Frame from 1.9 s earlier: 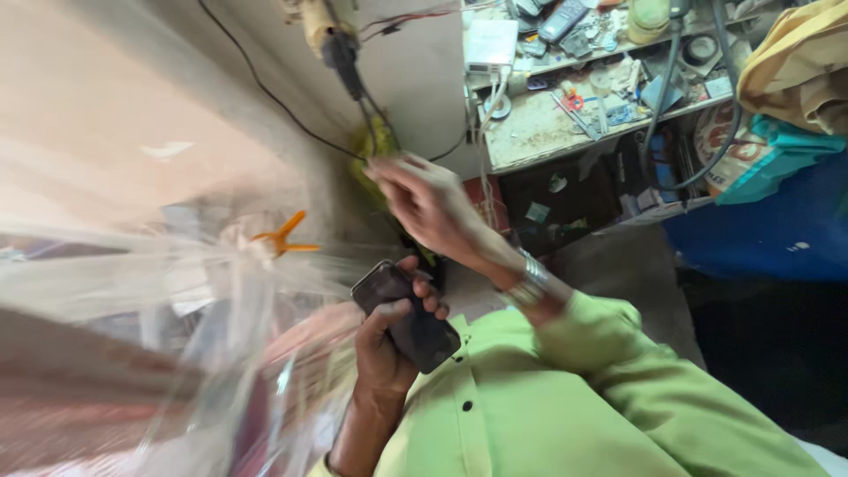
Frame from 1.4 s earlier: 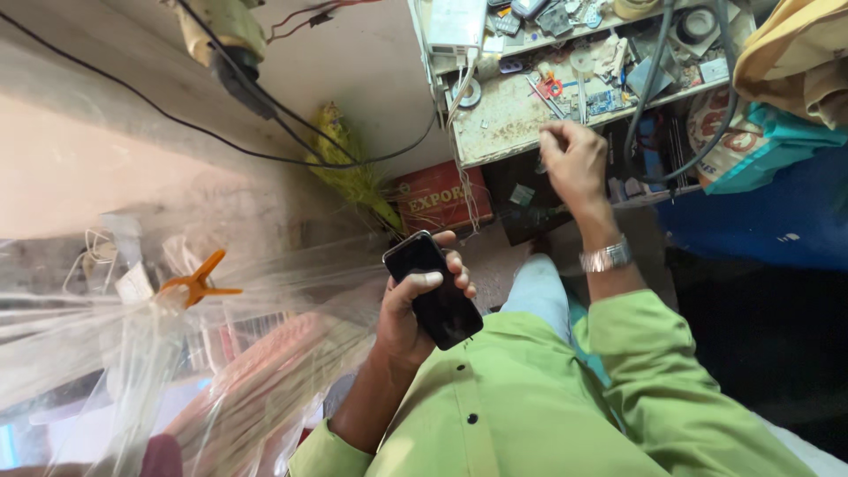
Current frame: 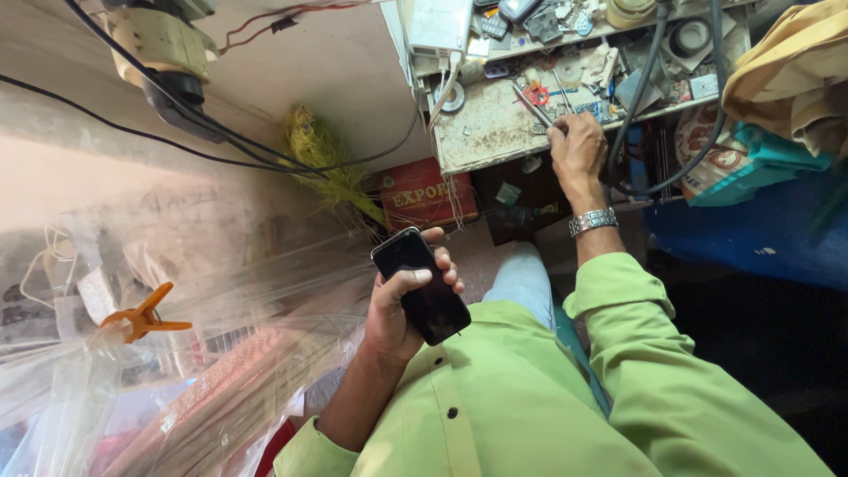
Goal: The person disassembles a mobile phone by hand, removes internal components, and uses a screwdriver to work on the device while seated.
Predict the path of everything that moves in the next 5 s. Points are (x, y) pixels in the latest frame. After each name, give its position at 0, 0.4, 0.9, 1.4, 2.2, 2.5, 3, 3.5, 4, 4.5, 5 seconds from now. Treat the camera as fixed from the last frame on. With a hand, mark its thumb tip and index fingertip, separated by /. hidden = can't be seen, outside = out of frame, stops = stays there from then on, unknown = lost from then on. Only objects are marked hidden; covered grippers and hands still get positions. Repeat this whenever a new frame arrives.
black smartphone: (421, 286) (423, 286) (409, 287) (400, 285) (392, 289) (384, 294) (380, 297) (382, 301) (379, 305) (381, 319) (366, 377)
small metal shield plate: hidden hidden hidden hidden (502, 101) (487, 154) (471, 205) (478, 222) (475, 240) (479, 262) (478, 347)
left hand: (424, 277)/(437, 232) (423, 276)/(437, 229) (410, 278)/(417, 231) (400, 275)/(407, 230) (385, 281)/(408, 230) (378, 286)/(400, 236) (375, 291)/(399, 241) (377, 297)/(401, 244) (375, 301)/(400, 248) (375, 317)/(402, 261) (363, 375)/(399, 321)
right hand: (552, 130)/(559, 129) (550, 100)/(555, 94) (482, 43)/(485, 31) (473, 40)/(478, 32) (510, 96)/(509, 103) (492, 164)/(491, 138) (471, 219)/(477, 187) (473, 244)/(483, 206) (473, 255)/(479, 224) (474, 281)/(487, 250) (491, 347)/(500, 335)

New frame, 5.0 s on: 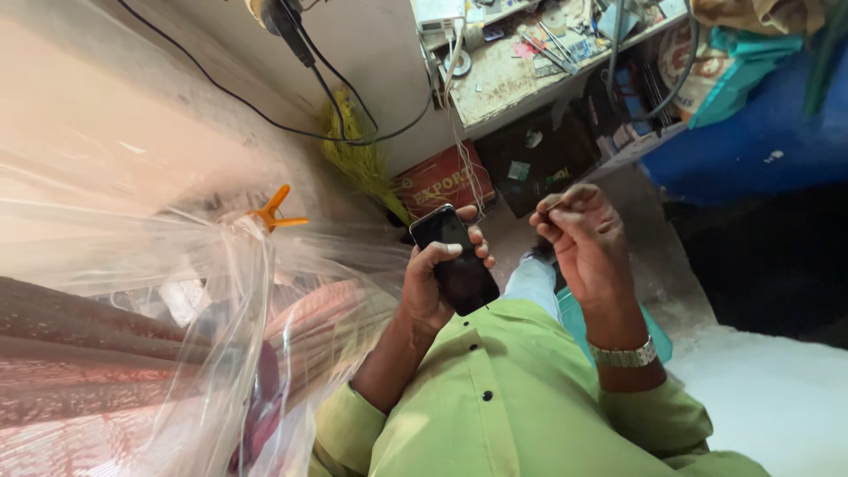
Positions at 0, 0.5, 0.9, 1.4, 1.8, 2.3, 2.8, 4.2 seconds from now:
black smartphone: (454, 260) (445, 293) (420, 302) (396, 358) (389, 414) (377, 447) outside outside
left hand: (454, 251)/(472, 209) (442, 285)/(460, 242) (416, 296)/(425, 252) (392, 354)/(399, 307) (387, 410)/(393, 357) (370, 444)/(377, 390) outside/(314, 438) outside
right hand: (557, 210)/(563, 197) (500, 193)/(494, 187) (275, 131)/(268, 52) (238, 54)/(248, 5) (245, 54)/(253, 23) (347, 271)/(355, 269) outside/(235, 466) outside

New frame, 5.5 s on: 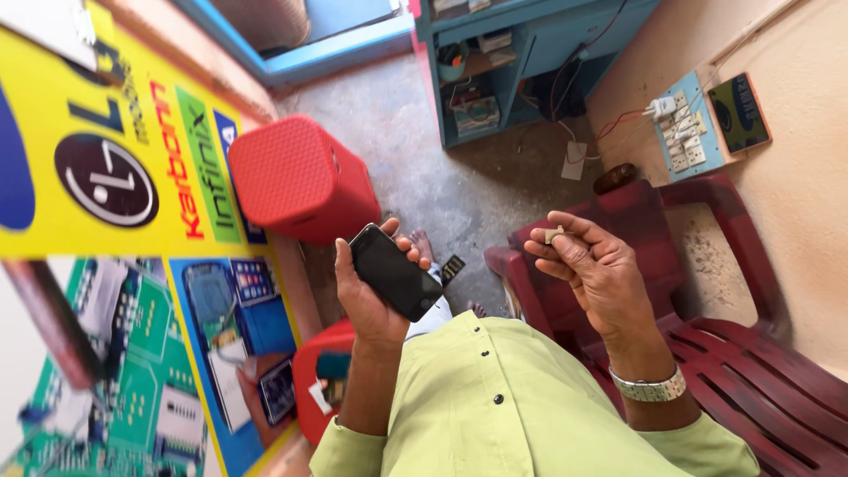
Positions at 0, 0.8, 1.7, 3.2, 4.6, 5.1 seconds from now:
black smartphone: (395, 272) (385, 29) outside (584, 128) (583, 166) (585, 161)
small metal shield plate: (553, 236) (536, 4) outside hidden hidden hidden
left hand: (333, 242)/(390, 222) outside outside (557, 121)/(567, 107) (583, 182)/(576, 154) (589, 173)/(580, 145)
right hand: (562, 237)/(550, 216) (535, 12)/(542, 2) outside (596, 147)/(594, 118) (604, 171)/(596, 141) (603, 158)/(599, 147)

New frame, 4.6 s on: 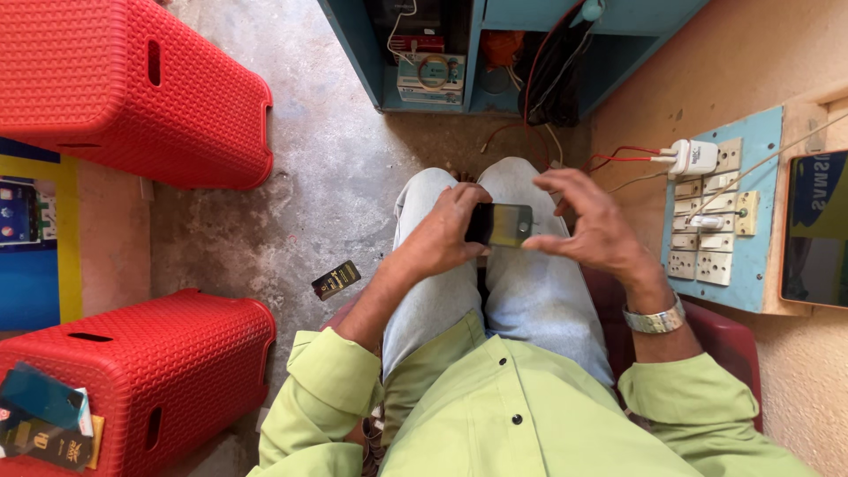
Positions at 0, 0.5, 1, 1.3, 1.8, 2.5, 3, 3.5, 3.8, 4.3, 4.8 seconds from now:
black smartphone: (496, 224) (491, 218) (494, 219) (490, 221) (489, 219) (487, 217) (481, 211) stops
left hand: (486, 253)/(489, 197) (490, 246)/(493, 184) (484, 243)/(492, 182) (478, 245)/(485, 181) (472, 244)/(479, 193) (468, 239)/(474, 190) (469, 233)/(472, 187) stops
right hand: (527, 247)/(535, 184) (542, 218)/(545, 196) (531, 216)/(532, 209) (521, 213)/(527, 205) (522, 202)/(525, 196) (603, 24)/(610, 20) outside outside outside outside outside

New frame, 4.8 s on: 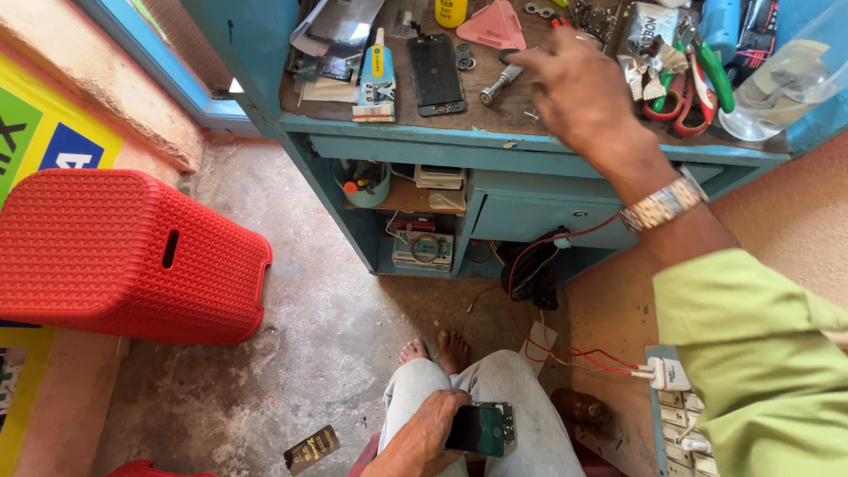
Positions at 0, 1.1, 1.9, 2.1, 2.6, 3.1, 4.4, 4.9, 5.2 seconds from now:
silver precision screwdriver: (504, 81) hidden (523, 1) (516, 3) (514, 4) hidden hidden hidden hidden
pink triangular plastic tray: (493, 28) (493, 28) (492, 26) (489, 29) (500, 28) hidden (493, 63) stops
left hand: (468, 453)/(470, 402) (472, 456)/(470, 402) (462, 449)/(470, 402) (464, 448)/(468, 404) (465, 451)/(470, 403) (468, 450)/(470, 402) (473, 434)/(469, 402) (472, 446)/(467, 402) (462, 451)/(471, 406)
right hand: (539, 92)/(527, 67) (611, 5)/(604, 26) (502, 24)/(524, 4) (495, 31)/(512, 11) (507, 25)/(518, 2) unknown

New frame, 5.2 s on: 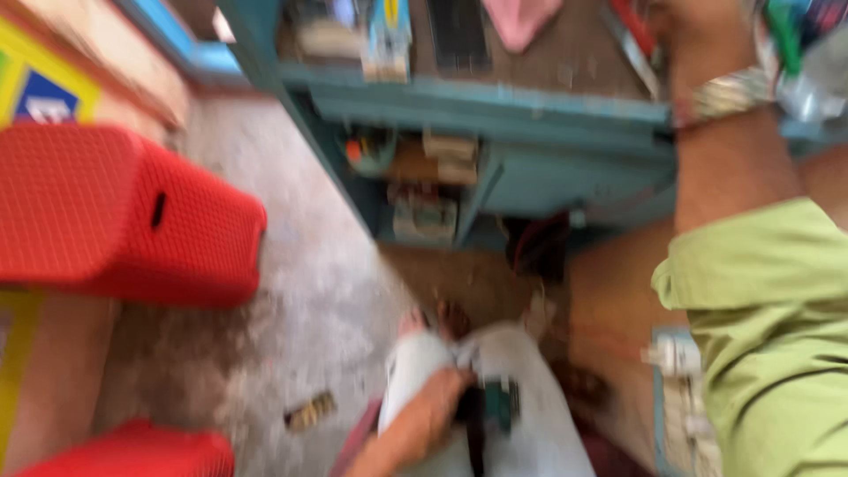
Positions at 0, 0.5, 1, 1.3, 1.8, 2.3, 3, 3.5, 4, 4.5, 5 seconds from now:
black smartphone: (485, 404) (495, 423) (494, 432) stops
silver precision screwdriver: hidden (572, 389) (522, 444) (519, 443) (542, 412) (524, 410) (529, 412) (511, 442) stops
left hand: (462, 427)/(473, 384) (483, 451)/(482, 394) (486, 461)/(478, 401) (485, 459)/(475, 398) stops

